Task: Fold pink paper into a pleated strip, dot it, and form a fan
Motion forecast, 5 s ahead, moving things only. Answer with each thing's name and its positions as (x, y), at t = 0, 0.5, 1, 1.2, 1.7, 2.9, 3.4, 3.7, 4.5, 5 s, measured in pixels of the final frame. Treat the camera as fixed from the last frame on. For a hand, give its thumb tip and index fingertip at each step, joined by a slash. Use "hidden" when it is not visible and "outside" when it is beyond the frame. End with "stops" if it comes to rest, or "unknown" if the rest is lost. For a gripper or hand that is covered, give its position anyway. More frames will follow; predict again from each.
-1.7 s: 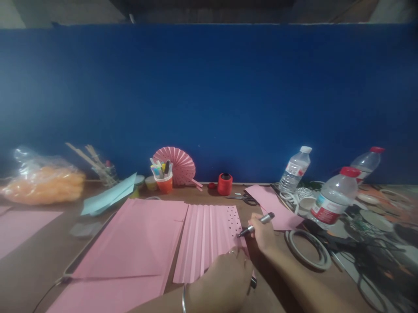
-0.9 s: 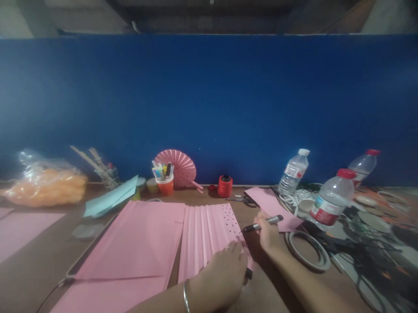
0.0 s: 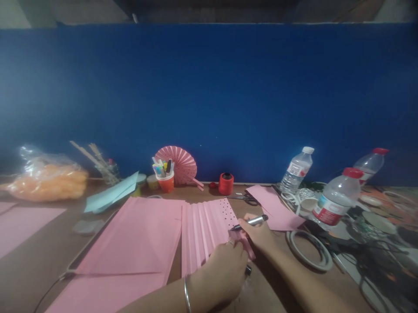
silver and black marker: (250, 223) (253, 223) (254, 222) (261, 221) (255, 222) (256, 221) (258, 222) (252, 226) (257, 225) (262, 224)
black marker cap: (248, 270) (252, 279) (251, 278) (251, 279) (247, 271) (248, 277) (249, 283) (248, 284) (247, 281) (247, 280)
left hand: (246, 274)/(246, 260) (248, 281)/(249, 267) (249, 280)/(250, 264) (250, 281)/(250, 262) (253, 277)/(246, 257) (252, 286)/(246, 272) (249, 286)/(245, 280) (248, 291)/(244, 276) (244, 285)/(242, 275) (245, 286)/(242, 275)
right hand: (242, 220)/(248, 229) (245, 221)/(252, 230) (247, 219)/(253, 229) (251, 219)/(259, 228) (246, 217)/(253, 227) (251, 219)/(258, 227) (252, 222)/(260, 228) (245, 226)/(251, 233) (251, 227)/(257, 231) (254, 225)/(261, 230)

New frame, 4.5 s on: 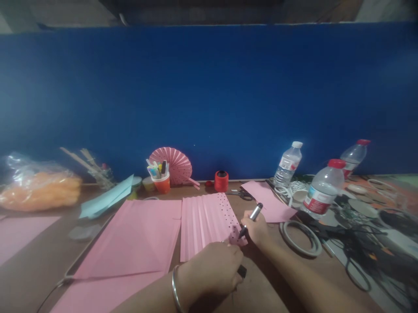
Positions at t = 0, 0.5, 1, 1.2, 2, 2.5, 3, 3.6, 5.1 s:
pleated pink paper with black dots: (208, 223) (209, 223) (209, 223) (219, 226) (221, 233) (220, 224) (229, 224) stops
silver and black marker: (251, 219) (256, 218) (263, 215) (266, 212) (264, 207) (264, 206) (229, 222) (218, 228) (225, 221)
black marker cap: (242, 271) (242, 271) (240, 272) (243, 285) (229, 237) (213, 221) (215, 219) (205, 214) (206, 215)
left hand: (240, 275)/(237, 267) (240, 276)/(238, 266) (239, 278)/(238, 267) (238, 291)/(233, 282) (225, 248)/(226, 233) (205, 228)/(220, 219) (212, 228)/(218, 214) (208, 224)/(207, 207) (211, 233)/(207, 206)
right hand: (245, 221)/(251, 225) (248, 219)/(255, 223) (254, 212)/(260, 221) (256, 207)/(260, 215) (253, 201)/(252, 205) (252, 201)/(251, 205) (220, 229)/(220, 229) (208, 232)/(214, 236) (216, 225)/(222, 228)

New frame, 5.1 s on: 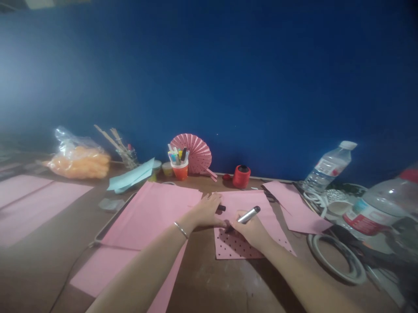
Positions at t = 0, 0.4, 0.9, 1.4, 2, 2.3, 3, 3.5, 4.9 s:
silver and black marker: (244, 219) (247, 218) (250, 214) (252, 215) (250, 213) (252, 212) (256, 211) (265, 223) (271, 219)
right hand: (233, 221)/(240, 226) (237, 223)/(243, 226) (238, 218)/(245, 222) (243, 221)/(251, 222) (242, 218)/(248, 221) (243, 216)/(247, 220) (247, 215)/(252, 219) (253, 225)/(256, 228) (259, 222)/(266, 226)

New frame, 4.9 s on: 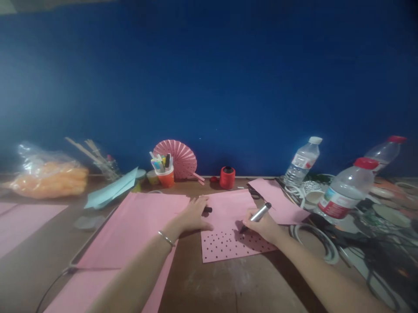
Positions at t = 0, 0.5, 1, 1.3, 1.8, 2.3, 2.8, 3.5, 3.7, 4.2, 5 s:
pleated pink paper with black dots: (233, 222) (233, 222) (232, 222) (232, 223) (232, 222) (227, 221) (226, 221) (226, 221) (226, 221) (227, 221) (239, 248)
silver and black marker: (256, 217) (253, 219) (260, 216) (263, 212) (263, 212) (263, 212) (264, 213) (267, 211) (270, 210) (270, 207) (285, 209)
black marker cap: (208, 210) (209, 209) (208, 209) (208, 210) (209, 210) (203, 207) (203, 207) (203, 207) (203, 207) (203, 207) (221, 235)
left hand: (212, 230)/(210, 199) (212, 230)/(210, 199) (212, 230)/(210, 200) (212, 229)/(210, 200) (211, 230)/(210, 200) (206, 227)/(205, 197) (206, 227)/(205, 198) (206, 227)/(205, 197) (206, 226)/(204, 197) (205, 226)/(204, 197) (223, 240)/(212, 232)
right hand: (245, 221)/(252, 225) (242, 224)/(248, 227) (251, 220)/(259, 224) (252, 216)/(261, 221) (254, 214)/(261, 219) (254, 214)/(262, 219) (252, 215)/(260, 221) (260, 212)/(268, 217) (261, 212)/(268, 218) (262, 210)/(269, 216) (273, 203)/(278, 214)

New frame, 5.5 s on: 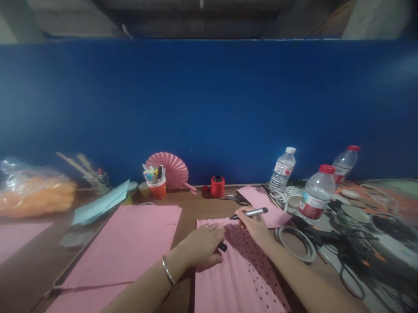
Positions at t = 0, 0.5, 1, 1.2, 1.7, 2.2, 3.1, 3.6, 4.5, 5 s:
pleated pink paper with black dots: (232, 265) (228, 266) (229, 265) (228, 266) (228, 266) (228, 266) (224, 252) stops
silver and black marker: (250, 214) (246, 219) (246, 219) (250, 218) (245, 223) (245, 221) (243, 222) (246, 222) stops
black marker cap: (223, 247) (220, 245) (220, 244) (220, 244) (220, 244) (220, 244) (215, 236) stops
left hand: (222, 260)/(224, 245) (219, 261)/(220, 244) (218, 261)/(219, 244) (219, 260)/(218, 245) (218, 261)/(219, 245) (218, 261)/(218, 245) (213, 253)/(213, 239) stops
right hand: (239, 211)/(239, 215) (237, 218)/(240, 225) (236, 218)/(238, 224) (240, 219)/(244, 227) (237, 222)/(239, 228) (235, 220)/(237, 227) (233, 221)/(236, 227) (235, 222)/(237, 230) (234, 225)/(238, 232) (235, 222)/(240, 229)

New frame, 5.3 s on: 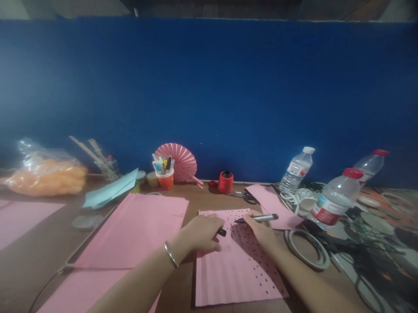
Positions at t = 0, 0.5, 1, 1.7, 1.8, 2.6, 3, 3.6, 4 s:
pleated pink paper with black dots: (231, 249) (230, 249) (231, 249) (227, 237) stops
silver and black marker: (257, 219) (254, 216) (246, 215) (253, 221) (250, 220) (250, 222) (247, 223) (246, 223) (250, 224)
black marker cap: (222, 232) (222, 233) (222, 233) (219, 228) (219, 227) (217, 222) stops
left hand: (220, 249)/(221, 233) (218, 248)/(220, 235) (219, 248)/(221, 235) (214, 235)/(222, 226) (215, 235)/(222, 225) (215, 235)/(219, 219) stops
right hand: (245, 216)/(248, 224) (242, 214)/(245, 221) (237, 216)/(234, 214) (239, 218)/(238, 219) (237, 219)/(236, 222) (241, 222)/(245, 228) (236, 222)/(240, 228) (233, 222)/(234, 224) (237, 225)/(243, 233)

